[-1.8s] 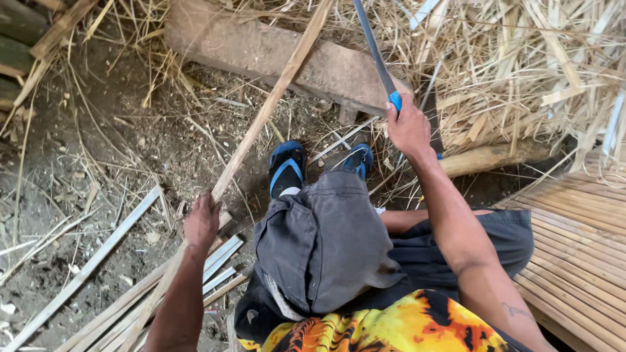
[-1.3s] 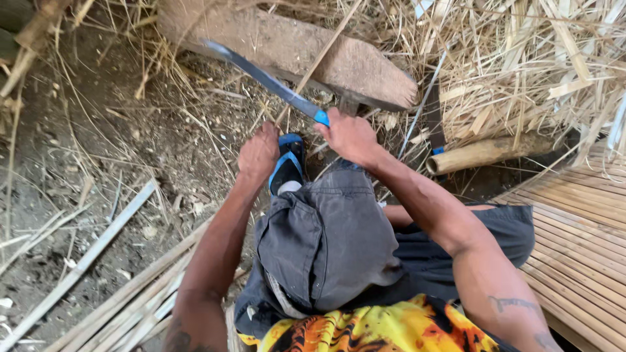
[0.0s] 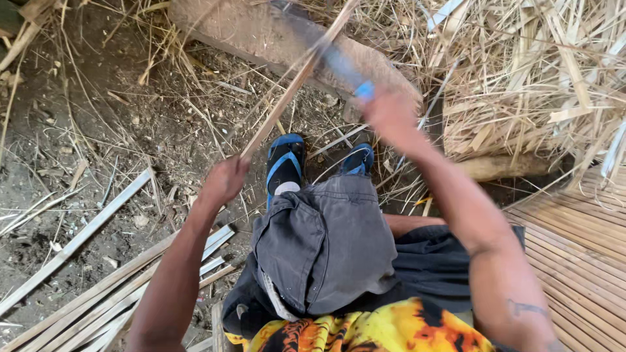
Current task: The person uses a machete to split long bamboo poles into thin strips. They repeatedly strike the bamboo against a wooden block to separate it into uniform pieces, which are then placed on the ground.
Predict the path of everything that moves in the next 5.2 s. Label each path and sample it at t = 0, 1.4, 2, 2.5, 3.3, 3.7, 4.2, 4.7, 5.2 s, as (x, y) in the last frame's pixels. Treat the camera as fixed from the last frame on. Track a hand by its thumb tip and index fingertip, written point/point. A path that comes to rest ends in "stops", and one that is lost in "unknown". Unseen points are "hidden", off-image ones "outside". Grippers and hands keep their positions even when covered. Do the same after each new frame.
machete with blue handle: (328, 54) (434, 22) (421, 22) (279, 93) (303, 103) (371, 44) (302, 72) (354, 48) (459, 21)
long bamboo strip: (262, 133) (241, 154) (247, 156) (270, 126) (244, 153) (251, 144) (262, 146) (280, 115) (240, 160)
left hand: (243, 161)/(243, 173) (199, 203)/(195, 214) (219, 200)/(208, 197) (262, 141)/(253, 146) (207, 199)/(203, 196) (240, 165)/(236, 169) (254, 160)/(251, 156) (278, 130)/(274, 134) (233, 178)/(228, 176)
right hand: (362, 102)/(379, 99) (422, 54)/(433, 68) (425, 57)/(439, 62) (322, 142)/(341, 133) (366, 112)/(382, 111) (387, 88)/(401, 87) (348, 106)/(369, 106) (367, 82)/(386, 79) (428, 51)/(442, 60)

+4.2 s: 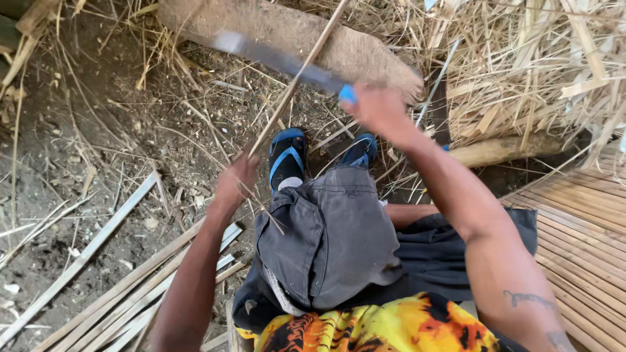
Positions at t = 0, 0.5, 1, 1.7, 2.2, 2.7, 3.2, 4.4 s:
machete with blue handle: (293, 67) (345, 40) (453, 6) (296, 76) (358, 36) (358, 25) (278, 119) (382, 91)
long bamboo strip: (257, 145) (275, 112) (237, 160) (249, 150) (241, 151) (237, 158) (237, 159) hidden
left hand: (251, 159)/(248, 156) (273, 127)/(270, 132) (231, 178)/(226, 176) (245, 167)/(239, 167) (240, 165)/(234, 166) (232, 175)/(227, 169) (228, 176)/(226, 175) unknown
right hand: (343, 100)/(364, 99) (361, 74)/(381, 70) (422, 39)/(437, 48) (345, 114)/(365, 111) (373, 89)/(390, 91) (379, 72)/(398, 69) (336, 139)/(352, 130) (380, 143)/(383, 150)

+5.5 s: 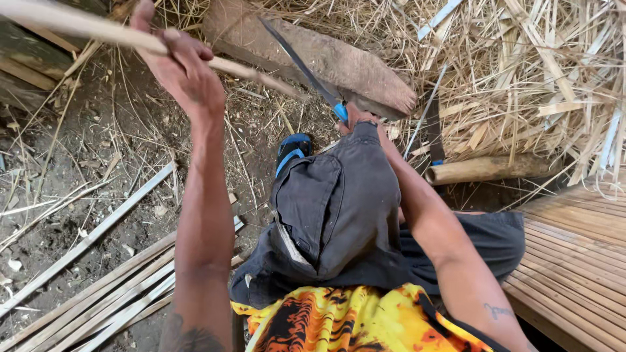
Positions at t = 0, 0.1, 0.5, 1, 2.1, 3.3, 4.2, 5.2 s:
machete with blue handle: (308, 72) (316, 69) (386, 60) (353, 66) (277, 105) (318, 63) (283, 106) (272, 107)
long bamboo strip: (147, 41) (140, 20) (282, 69) (280, 108) (268, 124) (247, 134) (246, 153) (266, 129)
left hand: (169, 35)/(143, 11) (176, 32)/(153, 13) (267, 115)/(258, 110) (269, 129)/(267, 112) (259, 138)/(258, 152) (240, 147)/(232, 154) (229, 178)/(226, 178) (258, 143)/(250, 155)
right hand: (340, 125)/(351, 110) (336, 125)/(350, 112) (370, 105)/(382, 104) (364, 108)/(375, 109) (333, 132)/(338, 124) (357, 92)/(369, 95) (343, 120)/(348, 113) (328, 122)/(344, 119)

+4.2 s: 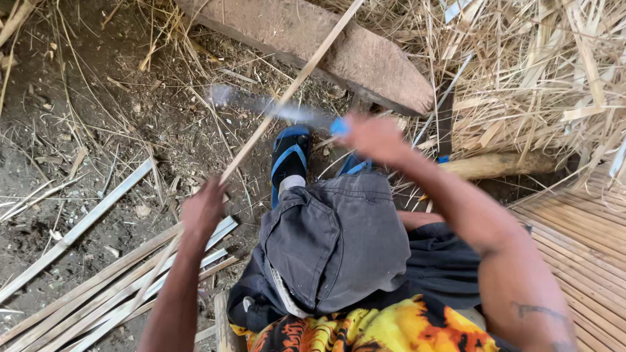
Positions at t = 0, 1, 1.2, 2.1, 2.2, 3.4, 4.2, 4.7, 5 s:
machete with blue handle: (284, 110) (271, 114) (333, 50) (368, 37) (361, 41) (337, 54) (262, 131) (273, 107) (417, 29)
long bamboo strip: (240, 157) (262, 134) (249, 149) (244, 160) (254, 146) (249, 150) (250, 149) (263, 136) (250, 155)
left hand: (222, 188)/(218, 186) (254, 152)/(245, 163) (223, 191)/(215, 198) (241, 178)/(238, 181) (257, 156)/(250, 164) (242, 162)/(234, 161) (248, 159)/(240, 166) (260, 147)/(252, 154) (250, 164)/(245, 164)
right hand: (353, 131)/(359, 120) (336, 134)/(354, 128) (370, 93)/(384, 88) (387, 74)/(407, 75) (378, 73)/(397, 72) (358, 102)/(379, 96) (322, 152)/(339, 139) (337, 136)/(356, 127) (397, 69)/(415, 72)

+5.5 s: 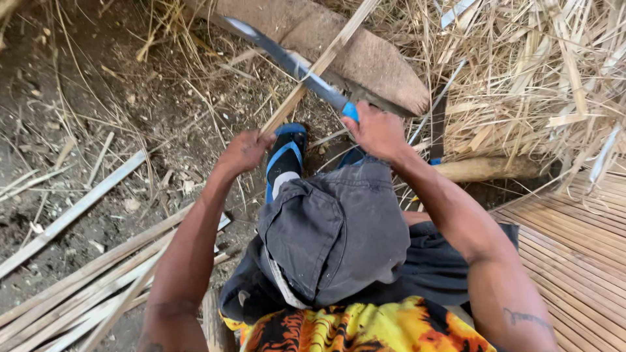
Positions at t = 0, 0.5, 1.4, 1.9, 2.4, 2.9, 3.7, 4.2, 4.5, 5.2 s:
machete with blue handle: (298, 69) (317, 70) (275, 118) (405, 34) (306, 83) (279, 98) (393, 27) (279, 120) (480, 24) (418, 31)
long bamboo strip: (269, 127) (246, 148) (260, 136) (287, 105) (281, 115) (290, 123) (252, 143) (252, 145) (250, 152) (255, 141)
left hand: (273, 133)/(267, 147) (244, 163)/(237, 179) (246, 157)/(240, 155) (282, 122)/(269, 101) (269, 138)/(265, 133) (279, 133)/(280, 150) (224, 176)/(229, 190) (242, 160)/(239, 165) (222, 188)/(219, 183) (253, 160)/(237, 149)
right hand: (343, 121)/(365, 112) (374, 106)/(395, 106) (344, 126)/(359, 116) (408, 69)/(424, 75) (365, 112)/(384, 109) (340, 123)/(358, 118) (427, 80)/(443, 83) (346, 132)/(363, 121) (473, 47)/(478, 62) (422, 68)/(436, 72)

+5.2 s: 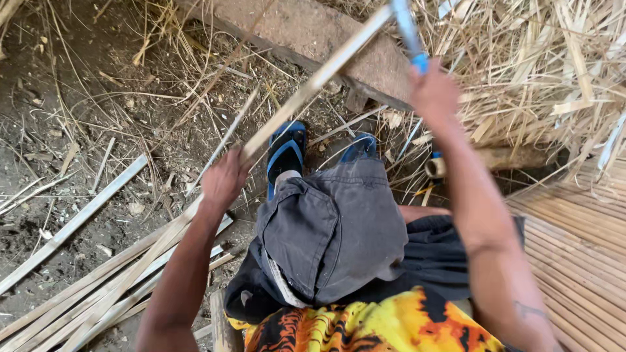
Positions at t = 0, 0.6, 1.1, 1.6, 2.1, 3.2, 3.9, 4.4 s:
machete with blue handle: (408, 31) (305, 61) (511, 3) (267, 131) (323, 53) (267, 97) (390, 34) (330, 64)
long bamboo strip: (252, 147) (259, 138) (250, 150) (250, 136) (258, 133) (271, 119) (237, 157) (236, 158)
left hand: (251, 166)/(235, 156) (253, 152)/(242, 142) (206, 206)/(197, 198) (238, 149)/(235, 149) (254, 146)/(247, 144) (261, 129)/(258, 128) (222, 186)/(213, 188) (292, 107)/(286, 101)
right hand: (414, 67)/(428, 71) (349, 115)/(367, 109) (486, 17)/(488, 24) (334, 137)/(347, 126) (359, 106)/(375, 99) (317, 142)/(335, 133) (391, 71)/(406, 80) (376, 108)/(392, 105)

